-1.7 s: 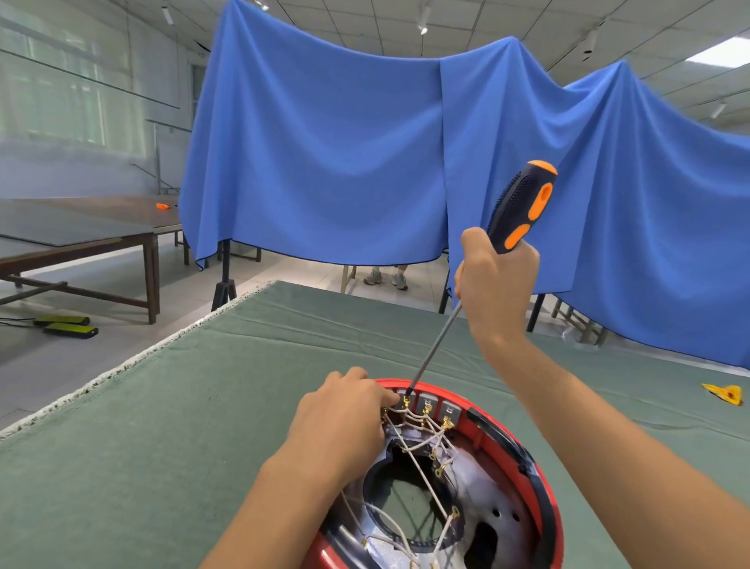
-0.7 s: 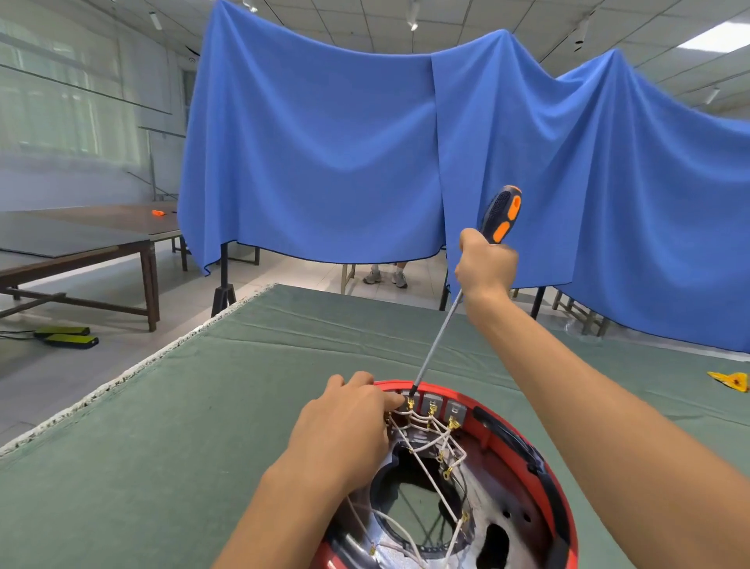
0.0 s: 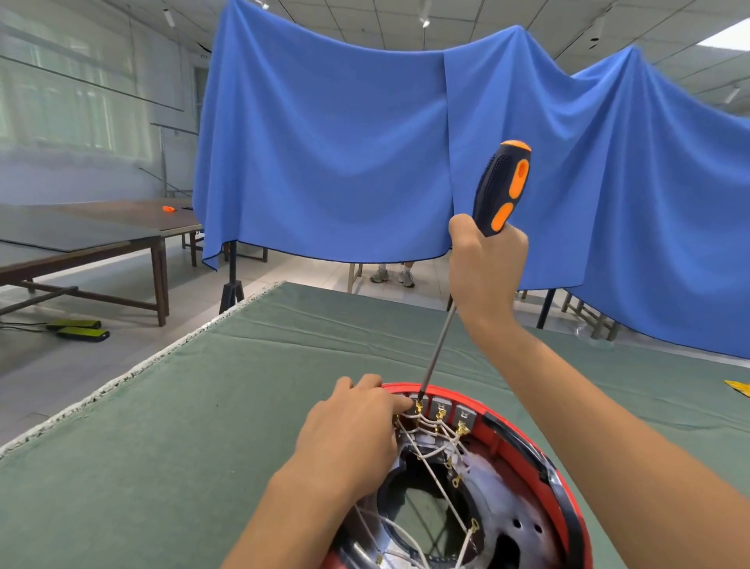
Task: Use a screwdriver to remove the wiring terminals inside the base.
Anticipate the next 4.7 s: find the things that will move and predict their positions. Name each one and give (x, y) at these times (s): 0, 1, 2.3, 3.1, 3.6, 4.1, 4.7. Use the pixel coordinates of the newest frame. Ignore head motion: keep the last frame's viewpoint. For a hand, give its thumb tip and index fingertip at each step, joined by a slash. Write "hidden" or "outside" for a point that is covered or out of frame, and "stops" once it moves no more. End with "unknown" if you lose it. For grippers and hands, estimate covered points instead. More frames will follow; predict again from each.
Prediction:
black and orange screwdriver: (491, 218) (478, 243) (473, 281) (571, 254) (586, 241) (572, 244) (533, 221)
round red appliance base: (450, 504) (453, 498) (453, 505) (447, 507) (433, 496) (436, 498) (440, 504)
left hand: (385, 407)/(417, 378) (385, 403)/(419, 378) (383, 402)/(418, 374) (369, 436)/(363, 368) (380, 394)/(416, 368) (407, 372)/(414, 372) (416, 372)/(409, 375)
right hand: (457, 228)/(483, 246) (454, 256)/(461, 262) (450, 294)/(456, 295) (524, 258)/(542, 278) (532, 244)/(562, 269) (515, 248)/(545, 274) (493, 233)/(523, 252)

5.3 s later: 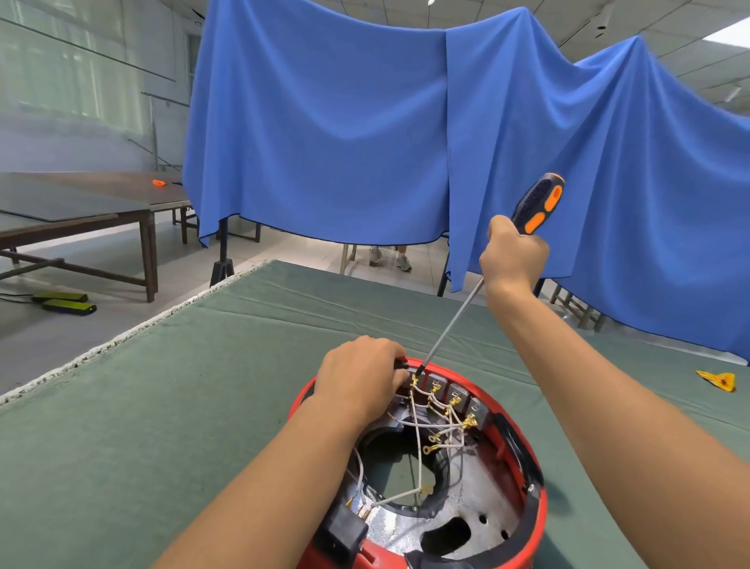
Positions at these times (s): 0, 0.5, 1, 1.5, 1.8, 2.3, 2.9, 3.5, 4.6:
black and orange screwdriver: (526, 223) (530, 214) (508, 209) (519, 224) (537, 216) (502, 205) (547, 230) (629, 333) (539, 345)
round red appliance base: (416, 472) (414, 472) (416, 477) (416, 468) (414, 475) (415, 485) (415, 483) (410, 487) (412, 480)
left hand: (409, 359)/(403, 354) (412, 355)/(403, 364) (413, 354)/(406, 349) (411, 354)/(400, 360) (411, 354)/(403, 359) (412, 361)/(399, 372) (411, 362)/(405, 358) (415, 391)/(431, 393) (423, 331)/(417, 334)
right hand: (491, 232)/(509, 245) (485, 220)/(507, 243) (476, 219)/(494, 234) (487, 235)/(497, 245) (496, 227)/(514, 244) (469, 220)/(492, 235) (504, 236)/(524, 252) (590, 292)/(579, 309) (475, 330)/(474, 334)

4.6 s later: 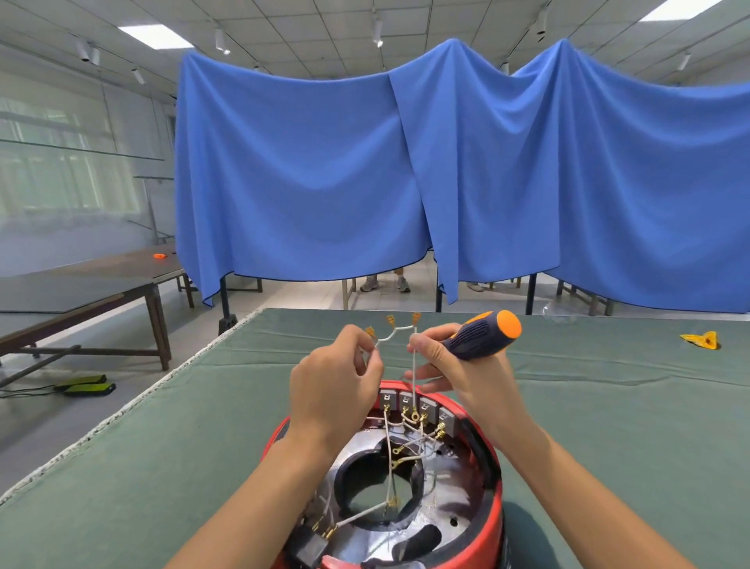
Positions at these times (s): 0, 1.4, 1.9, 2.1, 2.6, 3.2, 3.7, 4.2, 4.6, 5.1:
black and orange screwdriver: (471, 341) (550, 315) (534, 312) (524, 315) (520, 319) (511, 318) (516, 290) (532, 292) (519, 298) (531, 301)
round red appliance base: (382, 483) (377, 471) (373, 461) (371, 460) (393, 473) (395, 473) (399, 468) (396, 471) stops
white wire with brass terminals: (404, 331) (484, 405) stops
left hand: (375, 349)/(369, 353) (403, 373)/(395, 382) (354, 372)/(347, 378) (373, 369)/(377, 361) (376, 372)/(387, 366) (367, 375)/(376, 369) (371, 379)/(379, 366) (376, 375)/(374, 380) (377, 374)/(371, 385) (380, 372)/(374, 380)
right hand: (412, 340)/(419, 343) (502, 294)/(496, 319) (489, 298)/(480, 321) (481, 300)/(475, 324) (477, 311)/(468, 335) (467, 311)/(459, 334) (482, 290)/(474, 310) (496, 286)/(486, 301) (485, 290)/(472, 309) (498, 297)/(491, 313)

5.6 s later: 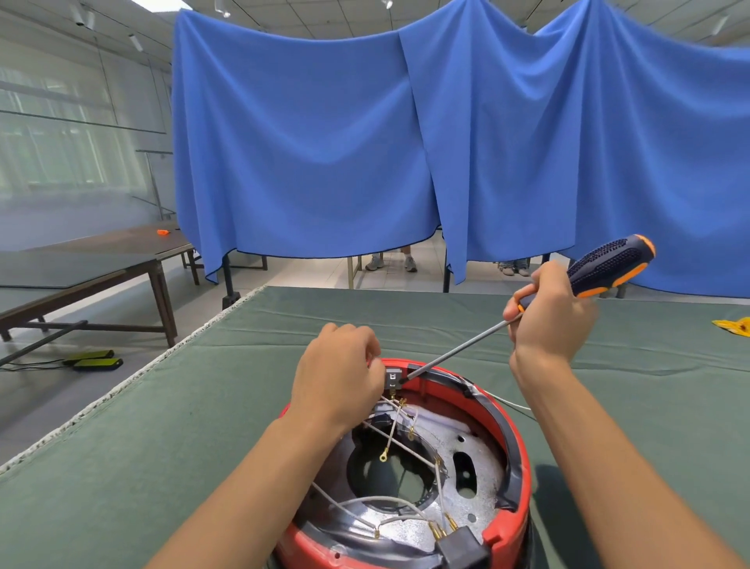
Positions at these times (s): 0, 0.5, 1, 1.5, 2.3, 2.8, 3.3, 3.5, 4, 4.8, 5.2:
black and orange screwdriver: (579, 280) (589, 287) (524, 279) (455, 325) (503, 363) (534, 306) (529, 278) (526, 280) (556, 288) (556, 306) (555, 288)
round red appliance base: (402, 472) (400, 469) (400, 469) (400, 469) (397, 462) (397, 463) (396, 461) (394, 454) (407, 449) (406, 453) (407, 459)
short white wire with brass terminals: (390, 435) (405, 426) (399, 324) (396, 323) (468, 367) (510, 392) stops
left hand: (376, 348)/(381, 344) (395, 408)/(380, 408) (397, 335)/(406, 355) (400, 313)/(410, 350) (368, 367)/(379, 348) (350, 349)/(369, 331) (345, 367)/(350, 355) (356, 361)/(360, 351) (368, 354)/(381, 343) (366, 365)/(381, 339) (370, 368)/(385, 337)
right hand: (535, 272)/(523, 299) (539, 273)/(520, 299) (467, 257)/(473, 266) (407, 334)/(411, 324) (505, 368)/(496, 366) (491, 294)/(492, 305) (478, 282)/(487, 280) (469, 270)/(477, 287) (508, 281)/(502, 297) (508, 293)/(507, 317) (507, 281)/(493, 302)

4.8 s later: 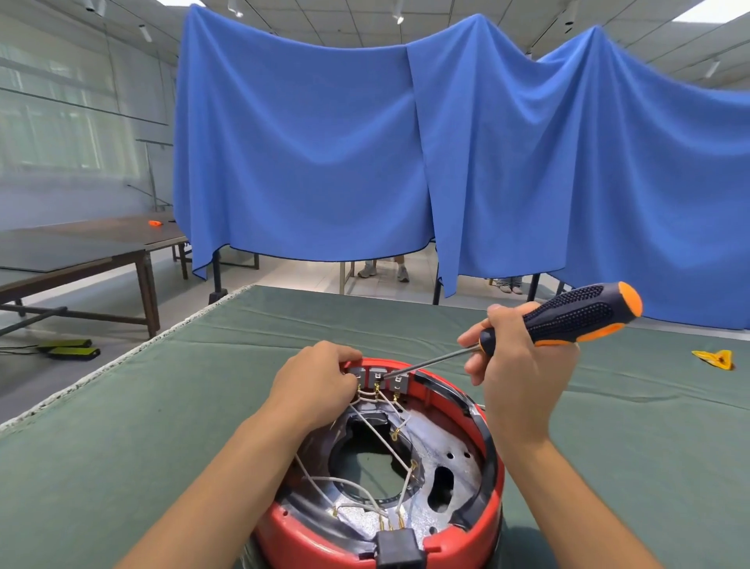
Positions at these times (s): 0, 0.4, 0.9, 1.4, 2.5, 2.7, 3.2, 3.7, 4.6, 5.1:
black and orange screwdriver: (538, 326) (539, 308) (548, 299) (541, 294) (550, 286) (524, 287) (530, 299) (516, 305) (544, 290) (547, 278)
left hand: (346, 373)/(363, 347) (349, 376)/(368, 345) (351, 373)/(369, 344) (348, 377)/(368, 346) (337, 377)/(363, 350) (337, 390)/(358, 360) (341, 402)/(370, 344) (345, 396)/(379, 342) (364, 380)/(367, 374) (368, 365)/(379, 346)
right hand: (492, 310)/(489, 333) (492, 298)/(476, 318) (506, 294)/(501, 313) (496, 286)/(489, 309) (502, 278)/(506, 298) (478, 277)/(474, 300) (484, 286)/(469, 305) (474, 292)/(478, 312) (501, 284)/(500, 304) (506, 278)/(493, 292)

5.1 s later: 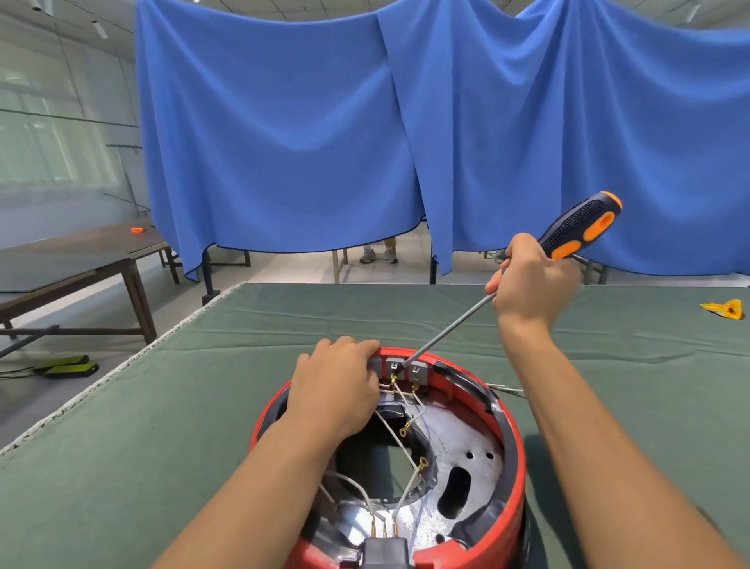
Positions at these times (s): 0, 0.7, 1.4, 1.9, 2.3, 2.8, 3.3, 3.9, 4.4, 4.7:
black and orange screwdriver: (554, 244) (543, 245) (541, 230) (563, 250) (523, 248) (569, 240) (554, 265) (537, 258) (542, 252) (541, 253)
left hand: (370, 357)/(380, 335) (373, 357)/(382, 335) (374, 359)/(382, 331) (378, 357)/(382, 329) (380, 359)/(383, 331) (351, 368)/(364, 345) (357, 361)/(364, 335) (356, 360)/(365, 336) (355, 363)/(366, 343) (355, 361)/(365, 336)
right hand: (510, 249)/(497, 265) (494, 248)/(504, 274) (496, 242)/(503, 257) (516, 254)/(511, 264) (480, 261)/(477, 267) (513, 243)/(517, 267) (500, 261)/(505, 286) (486, 255)/(486, 277) (498, 258)/(499, 264) (494, 256)/(495, 266)

